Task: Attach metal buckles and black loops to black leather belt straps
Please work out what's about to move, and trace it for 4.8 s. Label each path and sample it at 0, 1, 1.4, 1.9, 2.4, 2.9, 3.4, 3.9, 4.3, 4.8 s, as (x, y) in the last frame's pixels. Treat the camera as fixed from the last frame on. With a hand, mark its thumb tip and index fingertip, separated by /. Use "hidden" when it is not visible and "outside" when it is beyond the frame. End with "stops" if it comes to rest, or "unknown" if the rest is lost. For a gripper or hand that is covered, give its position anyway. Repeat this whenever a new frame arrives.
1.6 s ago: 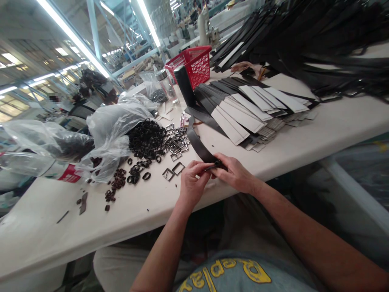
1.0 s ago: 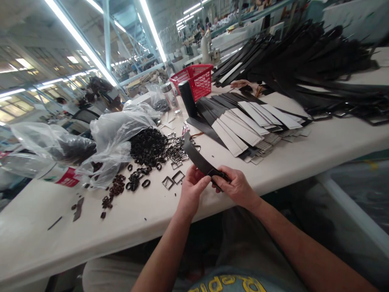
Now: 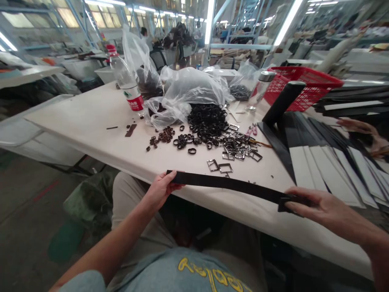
black leather strap with buckle: (230, 184) (238, 186) (244, 187) (250, 189) (252, 188) (249, 189) (253, 190) (255, 190) (253, 187) (252, 188)
black belt loop: (192, 151) (192, 151) (192, 151) (190, 158) (192, 167) (190, 177) (198, 174) (205, 177) (199, 173) (206, 175)
left hand: (179, 171)/(182, 172) (189, 185)/(187, 168) (189, 156)/(189, 152) (189, 157)/(188, 161) (195, 169)/(189, 172) (198, 168)/(196, 173) (195, 173)/(203, 166) (209, 182)/(211, 173) (200, 172)/(201, 166) (208, 178)/(208, 168)
right hand: (284, 201)/(285, 199) (195, 190)/(192, 183) (198, 186)/(197, 187) (204, 179)/(202, 180) (205, 175)/(204, 178) (201, 181)/(201, 184) (205, 178)/(205, 181) (208, 179)/(207, 181) (209, 182)/(211, 170) (210, 179)/(212, 177)

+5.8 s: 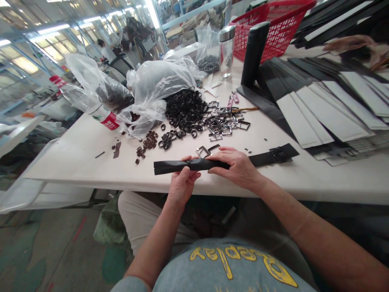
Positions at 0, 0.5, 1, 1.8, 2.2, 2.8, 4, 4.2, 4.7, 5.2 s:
black leather strap with buckle: (224, 165) (218, 168) (215, 166) (212, 172) (206, 167) (206, 169) (205, 169) (202, 172) (185, 171) (181, 176)
black belt loop: (189, 165) (204, 166) (199, 164) (217, 172) (208, 166) (212, 169) (198, 167) (191, 169) (199, 177) (199, 181)
left hand: (189, 165)/(189, 158) (207, 169)/(204, 160) (201, 166)/(199, 157) (222, 178)/(219, 163) (210, 169)/(207, 159) (218, 174)/(215, 160) (199, 159)/(205, 153) (186, 155)/(201, 153) (213, 177)/(210, 163) (220, 190)/(203, 164)
right hand: (207, 169)/(205, 160) (205, 172)/(202, 163) (213, 172)/(211, 160) (216, 170)/(216, 173) (222, 171)/(217, 162) (218, 168)/(220, 170) (244, 173)/(248, 171) (241, 177)/(246, 174) (228, 186)/(233, 183) (225, 189)/(230, 186)

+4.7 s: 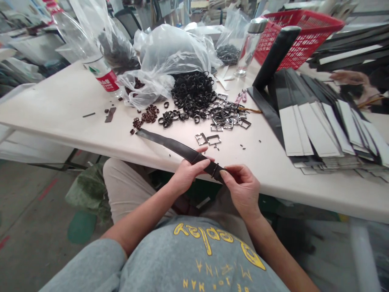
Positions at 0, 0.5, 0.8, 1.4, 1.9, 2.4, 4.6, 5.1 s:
black leather strap with buckle: (184, 150) (178, 154) (178, 152) (176, 155) (179, 155) (183, 153) outside hidden
black belt loop: (196, 158) (194, 162) (188, 160) (191, 167) (196, 169) (194, 175) hidden hidden
left hand: (210, 160)/(208, 148) (213, 173)/(200, 149) (205, 174)/(200, 152) (203, 182)/(205, 159) (196, 179)/(199, 162) (196, 168)/(200, 169) unknown
right hand: (221, 171)/(225, 170) (217, 173)/(221, 172) (215, 185)/(213, 175) (201, 183)/(200, 176) (203, 179)/(206, 177) (200, 180)/(207, 184) outside outside

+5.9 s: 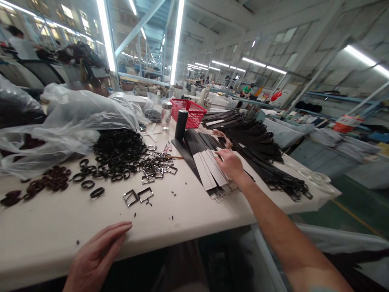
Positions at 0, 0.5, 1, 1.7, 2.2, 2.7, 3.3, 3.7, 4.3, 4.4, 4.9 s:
black leather strap: hidden hidden (183, 151) (146, 252) (135, 265) (145, 272) (182, 220) (175, 229) (163, 221) (162, 223) (156, 241)
black belt loop: (97, 193) (97, 193) (97, 193) (97, 193) (97, 193) (97, 193) (97, 193) (98, 190) (140, 217) (141, 216) (138, 234)
left hand: (125, 239)/(131, 230) (124, 238)/(132, 229) (124, 231)/(130, 215) (107, 258)/(117, 233) (122, 271)/(128, 237) (133, 273)/(139, 264) (115, 235)/(115, 241) (98, 194)/(104, 189) (139, 217)/(141, 214) (141, 217)/(143, 214) (142, 222)/(146, 224)
right hand: (218, 157)/(216, 154) (185, 159)/(189, 157) (182, 160)/(184, 150) (162, 265)/(157, 240) (134, 273)/(134, 258) (137, 269)/(139, 271) (179, 221)/(180, 219) (172, 229)/(172, 228) (162, 223)/(163, 222) (161, 225)/(161, 225) (156, 243)/(153, 242)

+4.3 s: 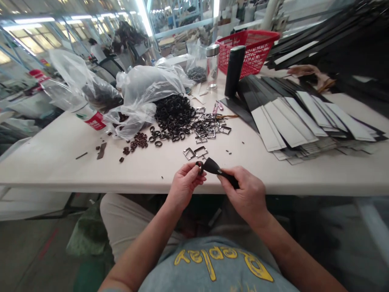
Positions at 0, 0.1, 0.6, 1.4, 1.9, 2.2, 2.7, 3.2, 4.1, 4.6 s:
black leather strap: (222, 173) (221, 174) (217, 186) (218, 189) (220, 192) (232, 189) (243, 185) (239, 188) (212, 190) (213, 179)
black belt loop: (200, 167) (201, 167) (201, 179) (214, 187) hidden hidden hidden hidden hidden hidden
metal buckle: (201, 152) (201, 152) (201, 152) (201, 152) (201, 152) (202, 150) (204, 171) (202, 172) (202, 176) (218, 185)
left hand: (200, 166)/(201, 166) (201, 166)/(202, 166) (203, 170)/(206, 173) (210, 181)/(221, 175) (217, 189)/(230, 181) (208, 165)/(210, 157) (207, 188)/(212, 179) (202, 166)/(203, 165) (201, 172)/(201, 175) (214, 184)/(213, 186)
right hand: (221, 175)/(222, 174) (220, 176)/(220, 176) (217, 188)/(215, 187) (218, 192)/(217, 186) (219, 200)/(215, 201) (231, 194)/(228, 203) (240, 186)/(234, 190) (237, 189)/(231, 194) (216, 196)/(213, 202) (217, 192)/(214, 198)

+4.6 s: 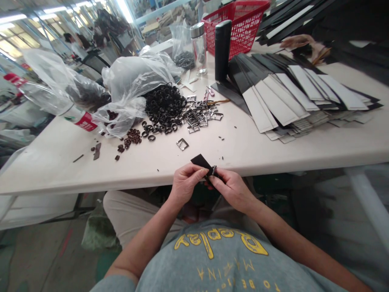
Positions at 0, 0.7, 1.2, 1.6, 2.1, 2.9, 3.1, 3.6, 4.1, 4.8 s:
black leather strap: (205, 166) (206, 168) (209, 169) (218, 179) (225, 188) (262, 191) (253, 116) (224, 144) (227, 137) (226, 127)
black belt loop: hidden hidden hidden hidden hidden hidden hidden (223, 154) (228, 147) (228, 128)
metal buckle: (212, 171) (212, 176) (214, 175) (214, 172) (215, 186) (217, 206) (219, 194) (222, 173) (223, 173) (230, 160)
left hand: (206, 170)/(206, 173) (210, 172)/(201, 156) (209, 170)/(200, 156) (201, 179)/(215, 180) (216, 193)/(217, 180) (219, 209)/(227, 206) (223, 193)/(228, 197) (227, 180)/(228, 183) (232, 177)/(230, 181) (164, 150)/(166, 149)
right hand: (210, 177)/(208, 183) (210, 180)/(211, 187) (211, 178)/(215, 190) (214, 179)/(218, 191) (219, 191)/(229, 202) unknown

